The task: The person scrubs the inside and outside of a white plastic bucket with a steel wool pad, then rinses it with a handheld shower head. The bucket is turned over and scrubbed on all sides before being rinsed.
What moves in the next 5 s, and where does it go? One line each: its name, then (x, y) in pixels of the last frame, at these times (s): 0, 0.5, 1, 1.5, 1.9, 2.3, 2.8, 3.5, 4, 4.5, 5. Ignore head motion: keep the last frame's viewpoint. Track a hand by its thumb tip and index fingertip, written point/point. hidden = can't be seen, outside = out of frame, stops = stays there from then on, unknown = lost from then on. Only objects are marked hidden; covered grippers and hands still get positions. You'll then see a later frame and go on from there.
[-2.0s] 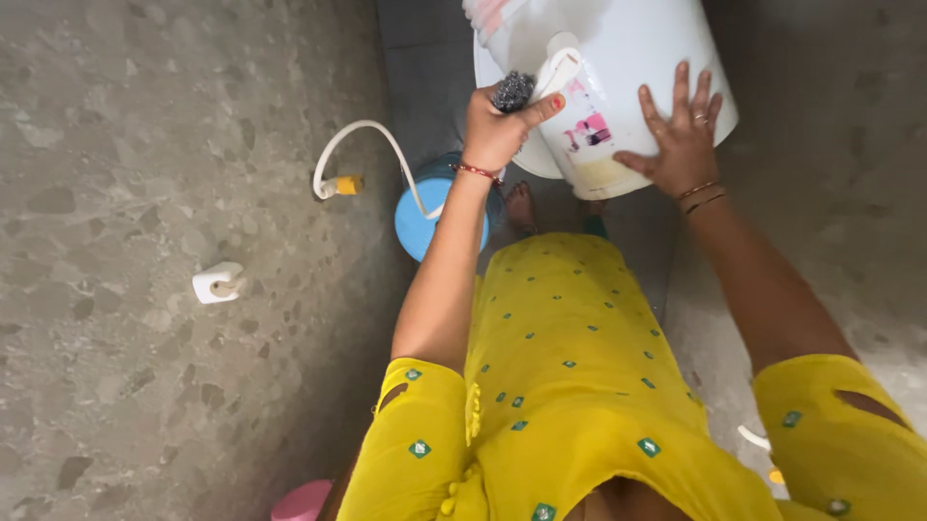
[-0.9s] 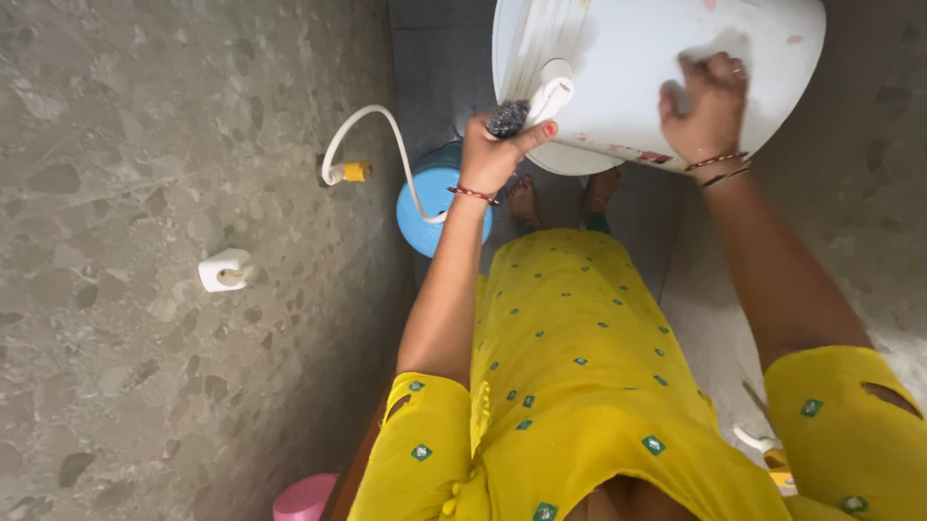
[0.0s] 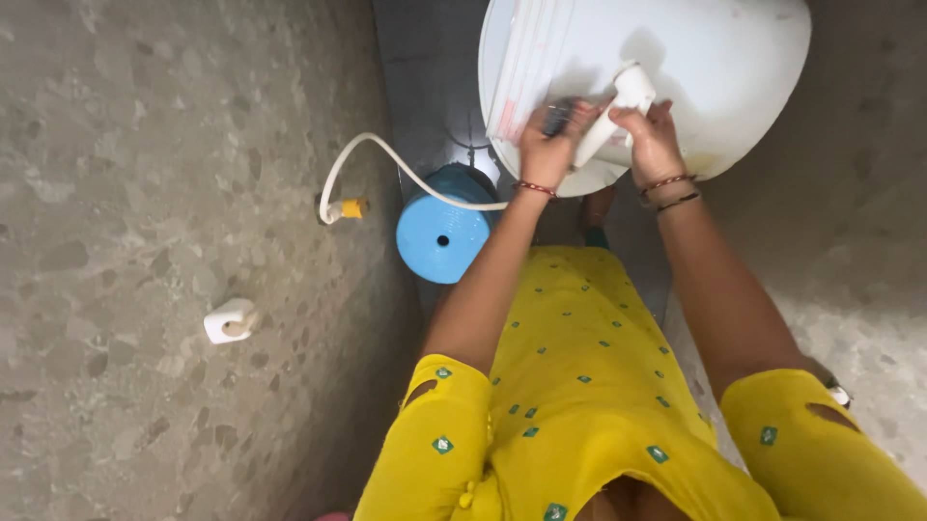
white plastic bucket: (652, 75) (664, 67) (663, 53) (625, 58) (616, 67) (609, 74) (599, 89) (641, 90) (636, 96) (633, 97) (634, 108)
white handheld shower head: (626, 98) (640, 135) (619, 158) (621, 212) (676, 214) (756, 226) (610, 277) (619, 272) (674, 247) (711, 254) (633, 266)
steel wool pad: (556, 117) (509, 36) (502, 72) (476, 115) (474, 143) (472, 149) (484, 118) (497, 148) (489, 158) (498, 153) (515, 170)
left hand: (577, 106)/(574, 101) (529, 50)/(527, 42) (527, 78)/(519, 70) (503, 112)/(490, 105) (501, 138)/(491, 125) (491, 134)/(486, 132) (508, 132)/(492, 109) (514, 156)/(500, 138) (510, 163)/(495, 144) (524, 155)/(508, 153) (521, 127)/(521, 120)
right hand: (616, 109)/(617, 99) (611, 140)/(615, 139) (590, 166)/(592, 168) (594, 215)/(598, 211) (647, 216)/(654, 214) (720, 223)/(741, 223) (590, 283)/(598, 284) (595, 273)/(606, 276) (649, 249)/(657, 250) (680, 252)/(691, 253) (610, 269)/(621, 272)

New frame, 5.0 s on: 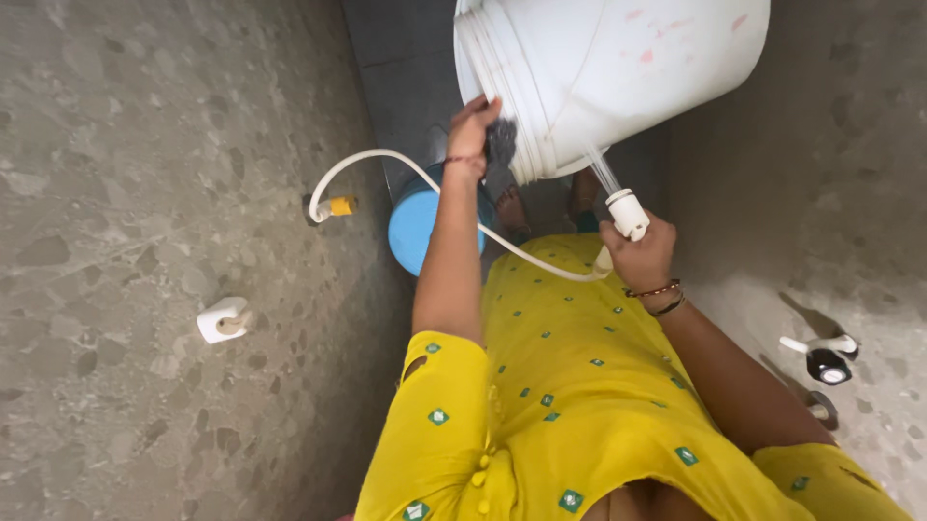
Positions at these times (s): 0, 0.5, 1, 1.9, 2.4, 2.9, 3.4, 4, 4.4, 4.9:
white handheld shower head: (627, 216) (598, 215) (689, 186) (595, 234) (694, 202) (722, 207) (598, 244) (589, 208) (616, 193) (678, 191)
steel wool pad: (500, 142) (501, 139) (512, 155) hidden hidden (505, 174) (500, 169) hidden hidden hidden
left hand: (501, 97)/(500, 91) (505, 96)/(506, 107) (518, 124)/(516, 113) (528, 159)/(517, 158) (529, 168)/(529, 158) (517, 139)/(518, 127) (516, 130)/(515, 115) (523, 158)/(522, 146) (524, 155)/(517, 148) (510, 123)/(496, 120)
right hand: (605, 221)/(616, 224) (581, 224)/(593, 219) (660, 193)/(670, 192) (582, 242)/(590, 240) (664, 210)/(674, 207) (690, 211)/(703, 209) (584, 250)/(592, 248) (572, 214)/(588, 215) (598, 197)/(609, 199) (653, 196)/(656, 200)

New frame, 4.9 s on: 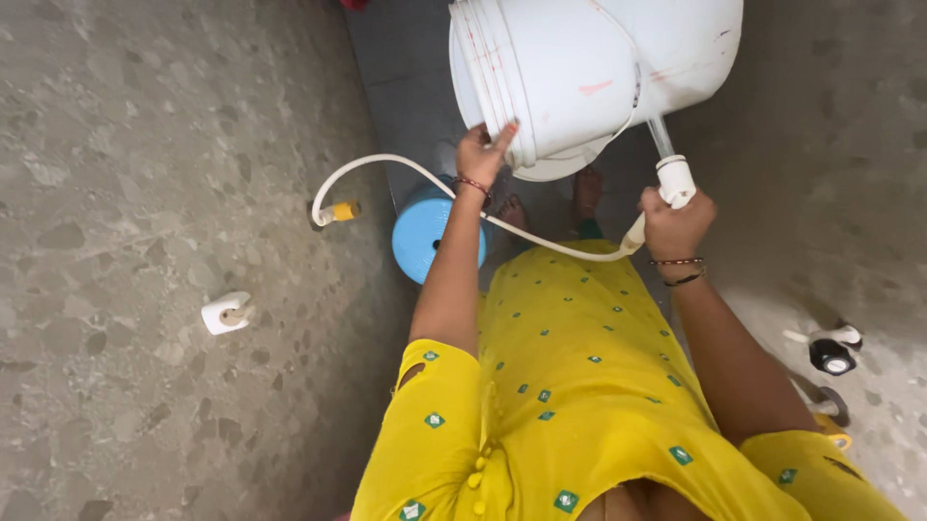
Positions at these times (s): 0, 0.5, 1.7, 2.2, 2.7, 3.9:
white plastic bucket: (597, 69) (596, 76) (603, 55) (609, 67) (570, 39) (562, 60)
white handheld shower head: (675, 182) (729, 191) (581, 225) (682, 182) (722, 188) (675, 147)
steel wool pad: hidden (483, 136) (525, 171) hidden hidden hidden
left hand: (510, 125)/(497, 123) (483, 84)/(481, 77) (531, 127)/(523, 111) (543, 161)/(541, 150) (504, 95)/(497, 89) (616, 212)/(604, 191)
right hand: (651, 189)/(653, 193) (697, 192)/(706, 192) (567, 229)/(578, 225) (655, 190)/(662, 189) (692, 189)/(700, 190) (642, 149)/(646, 157)

